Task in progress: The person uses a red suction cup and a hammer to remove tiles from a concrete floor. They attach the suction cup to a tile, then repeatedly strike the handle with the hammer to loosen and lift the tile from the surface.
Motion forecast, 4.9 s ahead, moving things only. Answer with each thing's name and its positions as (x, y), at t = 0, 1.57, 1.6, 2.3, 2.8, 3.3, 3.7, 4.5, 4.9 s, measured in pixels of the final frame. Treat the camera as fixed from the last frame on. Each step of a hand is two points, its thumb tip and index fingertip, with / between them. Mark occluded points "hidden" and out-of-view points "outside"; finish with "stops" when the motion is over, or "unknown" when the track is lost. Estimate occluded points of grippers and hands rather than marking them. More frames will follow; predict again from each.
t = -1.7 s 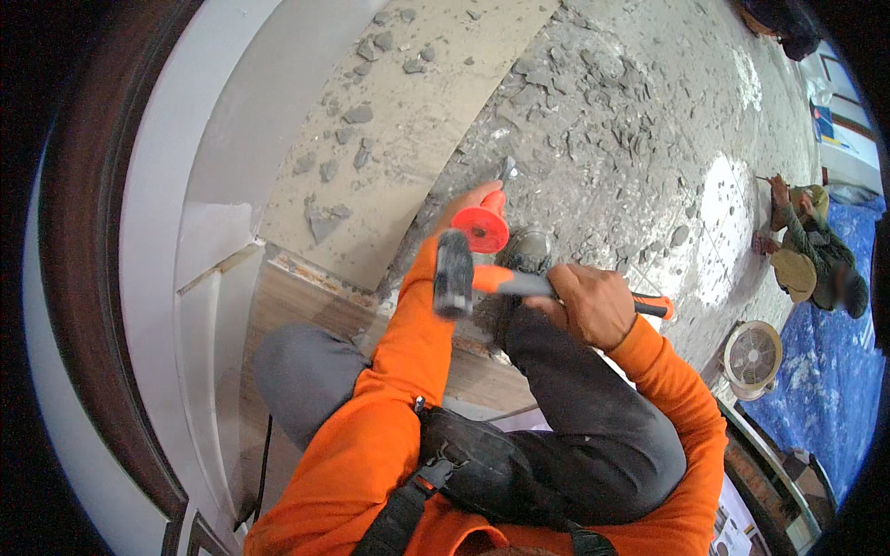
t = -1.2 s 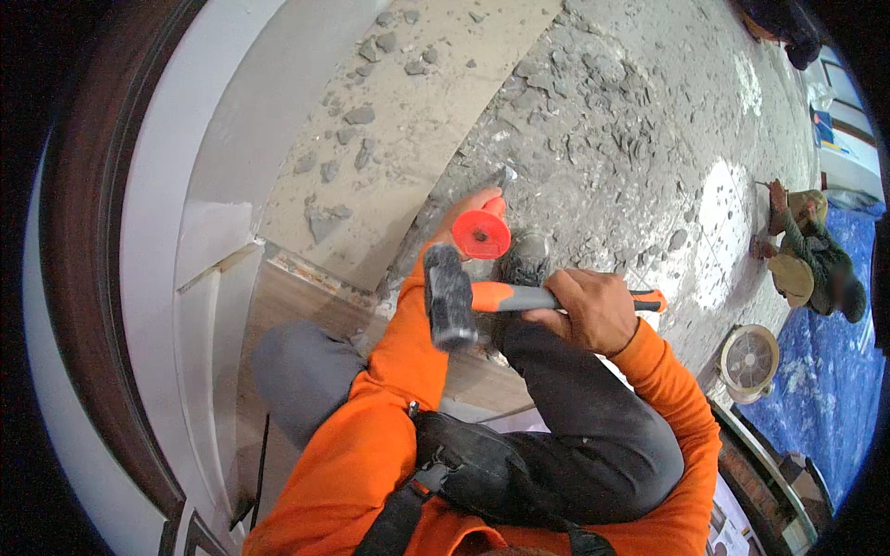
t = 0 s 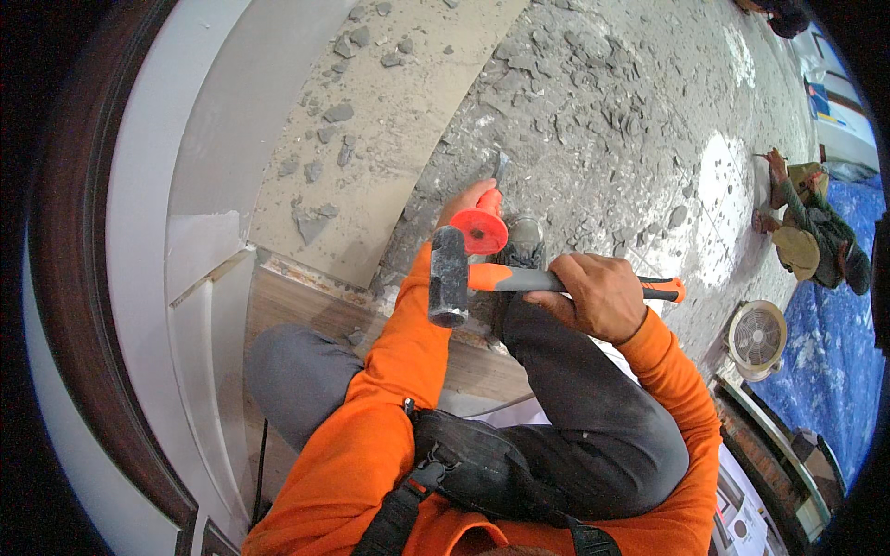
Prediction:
chisel with red grip and round hand guard: (484, 217) (493, 199) (492, 191) (491, 200) (507, 192) (503, 182) (510, 179) (518, 195) (517, 185)
orange and gray handled sledgehammer: (523, 279) (554, 290) (554, 269) (543, 326) (564, 306) (564, 252) (566, 253) (567, 267) (571, 264)
left hand: (487, 178)/(494, 199) (497, 173)/(497, 180) (497, 174)/(497, 181) (498, 171)/(504, 181) (499, 167)/(507, 168) (510, 166)/(509, 177) (503, 164)/(506, 177) (513, 167)/(518, 184) (514, 165)/(517, 174)
right hand: (533, 301)/(567, 279) (548, 308)/(581, 289) (548, 298)/(581, 284) (544, 318)/(576, 296) (556, 304)/(588, 284) (559, 277)/(588, 267) (558, 280)/(590, 273) (560, 291)/(588, 280) (565, 286)/(593, 280)

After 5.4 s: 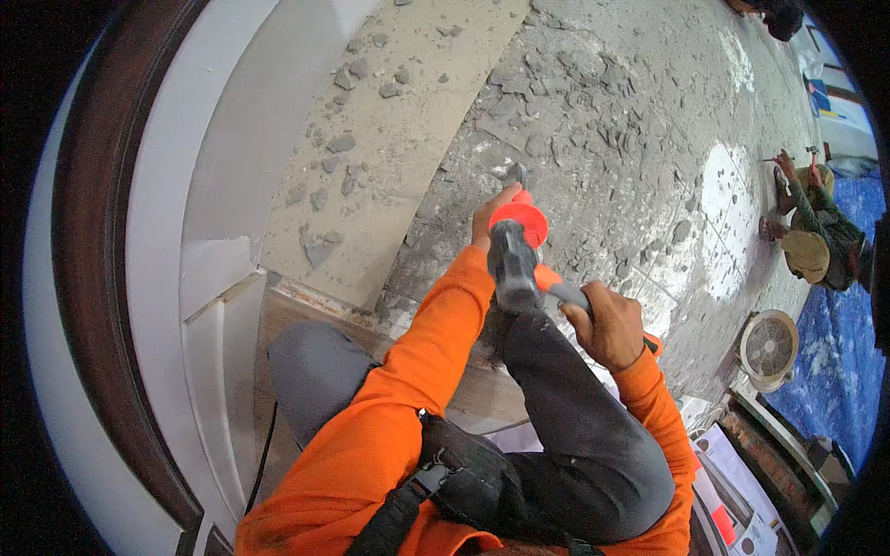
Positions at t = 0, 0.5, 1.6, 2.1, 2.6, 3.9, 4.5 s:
chisel with red grip and round hand guard: (520, 208) (514, 212) (516, 191) (525, 200) (531, 197) (444, 155) (296, 220)
orange and gray handled sledgehammer: (567, 292) (557, 337) (571, 264) (585, 321) (591, 318) (588, 220) (553, 218)
left hand: (509, 184)/(514, 197) (505, 179)/(512, 190) (514, 178)/(520, 189) (515, 168)/(519, 177) (521, 166)/(525, 171) (435, 127)/(449, 126) (276, 180)/(305, 175)
right hand: (556, 314)/(585, 304) (549, 340)/(578, 315) (571, 290)/(597, 282) (569, 323)/(595, 309) (569, 306)/(596, 292) (589, 242)/(599, 252) (566, 232)/(543, 210)

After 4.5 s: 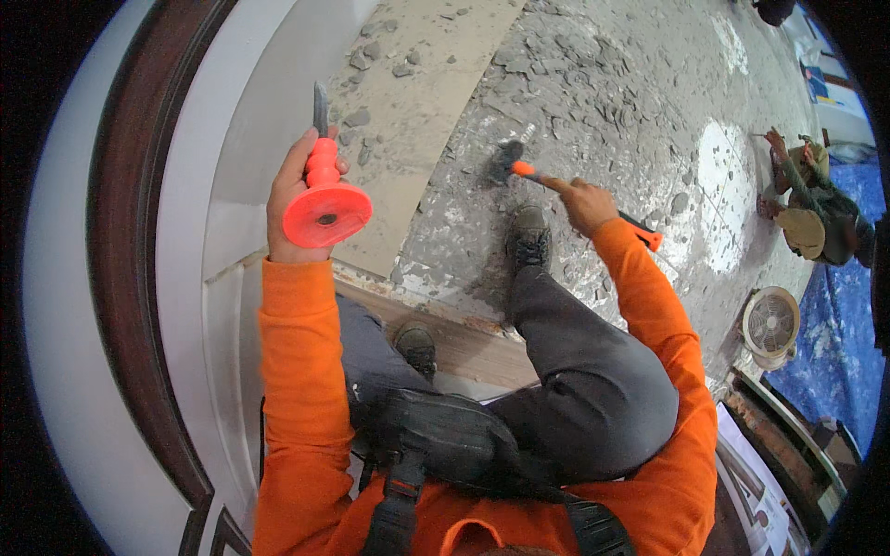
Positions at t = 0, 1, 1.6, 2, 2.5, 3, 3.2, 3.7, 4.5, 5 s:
chisel with red grip and round hand guard: (324, 174) (375, 162) (397, 144) (426, 135) (450, 145) (413, 148) (359, 173) (191, 380) (274, 492) hidden
orange and gray handled sledgehammer: (556, 185) (525, 192) (598, 240) (602, 261) (609, 244) (617, 235) (616, 233) (612, 226) stops
left hand: (308, 136)/(333, 134) (380, 125)/(382, 138) (396, 110)/(398, 120) (422, 109)/(424, 120) (458, 118)/(456, 128) (416, 121)/(418, 127) (370, 149)/(373, 148) (200, 374)/(194, 335) (256, 484)/(253, 476) outside
right hand: (569, 198)/(547, 177) (541, 200)/(517, 186) (605, 269)/(610, 245) (622, 344)/(632, 323) (639, 289)/(650, 276) (658, 260)/(660, 255) (648, 255)/(655, 256) (641, 229)/(652, 223) (635, 179)/(640, 165) (637, 214)/(645, 203)

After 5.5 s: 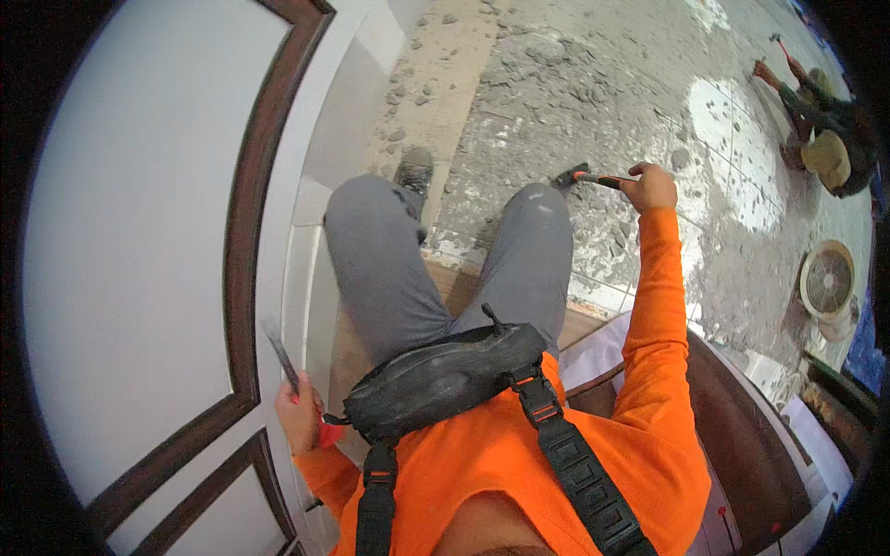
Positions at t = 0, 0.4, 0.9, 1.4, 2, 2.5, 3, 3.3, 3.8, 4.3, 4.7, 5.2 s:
chisel with red grip and round hand guard: (303, 396) (323, 146) (448, 198) (443, 186) (481, 218) (508, 220) (513, 222) (512, 211) (510, 209) (517, 207) (498, 201) (501, 213)
orange and gray handled sledgehammer: (595, 179) (590, 203) (587, 173) (593, 179) (584, 203) (560, 193) (593, 128) (558, 253) (520, 265) (524, 282) (522, 275) (517, 276)
left hand: (294, 368)/(302, 384) (333, 122)/(332, 137) (466, 180)/(464, 190) (464, 170)/(463, 181) (491, 198)/(494, 205) (508, 197)/(512, 207) (510, 193)/(515, 204) (513, 190)/(519, 197) (509, 185)/(513, 190) (514, 183)/(517, 189) (497, 173)/(501, 186) (498, 184)/(505, 197)
right hand: (617, 183)/(632, 176) (614, 238)/(622, 233) (583, 184)/(591, 198) (597, 181)/(577, 186) (596, 187)/(587, 183) (568, 181)/(559, 177) (587, 113)/(592, 116) (556, 257)/(542, 270) (506, 272)/(503, 281) (508, 280)/(508, 281) (508, 281)/(506, 291) (504, 286)/(498, 296)

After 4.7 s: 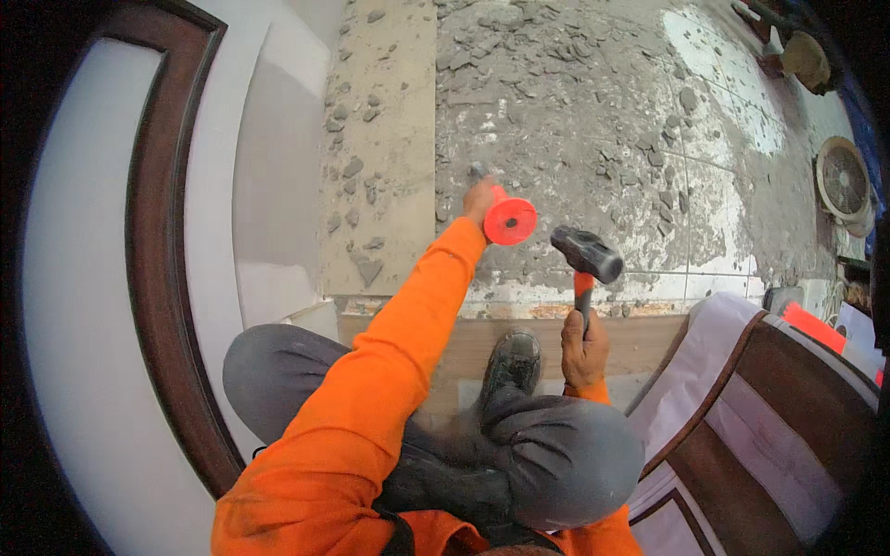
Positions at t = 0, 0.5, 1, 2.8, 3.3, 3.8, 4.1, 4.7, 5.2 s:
chisel with red grip and round hand guard: (503, 210) (517, 224) (525, 203) (527, 239) (519, 215) (514, 212) (510, 210) (530, 207) (510, 220)
orange and gray handled sledgehammer: (583, 296) (579, 301) (580, 276) (589, 307) (581, 298) (573, 329) (557, 300) (581, 317) (558, 312)
left hand: (490, 176)/(500, 190) (500, 188)/(514, 202) (505, 180)/(515, 181) (516, 201)/(528, 217) (509, 183)/(518, 193) (511, 180)/(517, 191) (496, 181)/(504, 194) (523, 175)/(530, 184) (510, 186)/(519, 201)
right hand: (571, 312)/(568, 324) (571, 322)/(562, 335) (573, 301)/(569, 309) (575, 324)/(571, 324) (566, 309)/(571, 313) (553, 309)/(564, 306) (537, 313)/(549, 311) (557, 298)/(569, 297) (549, 318)/(563, 308)

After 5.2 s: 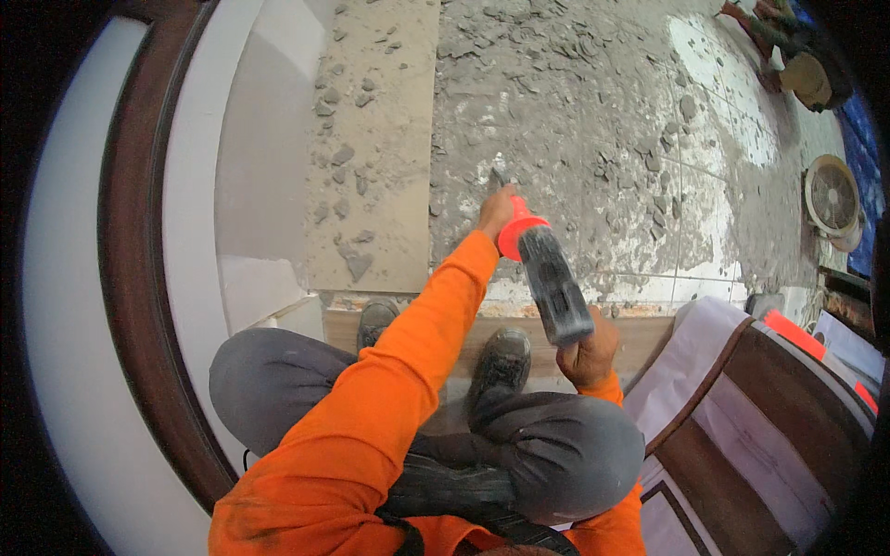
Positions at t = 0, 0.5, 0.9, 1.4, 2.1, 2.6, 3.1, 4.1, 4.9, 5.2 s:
chisel with red grip and round hand guard: (516, 215) (510, 210) (512, 196) (510, 192) (498, 203) (500, 211) (506, 210) (506, 207) (508, 188) (500, 186)
orange and gray handled sledgehammer: (567, 317) (573, 291) (553, 274) (552, 270) (551, 309) (531, 307) (549, 291) (547, 295) (554, 276) (544, 263)
left hand: (519, 181)/(526, 197) (500, 174)/(509, 186) (506, 174)/(511, 182) (500, 167)/(507, 175) (491, 165)/(498, 178) (492, 174)/(503, 193) (499, 174)/(508, 190) (497, 173)/(507, 187) (505, 165)/(514, 174) (498, 161)/(504, 170)
right hand: (559, 323)/(572, 312) (560, 307)/(568, 306) (551, 293)/(561, 293) (544, 295)/(558, 300) (535, 312)/(553, 308) (526, 323)/(542, 320) (544, 310)/(556, 310) (542, 312)/(553, 311) (543, 291)/(562, 289) (544, 292)/(559, 291)

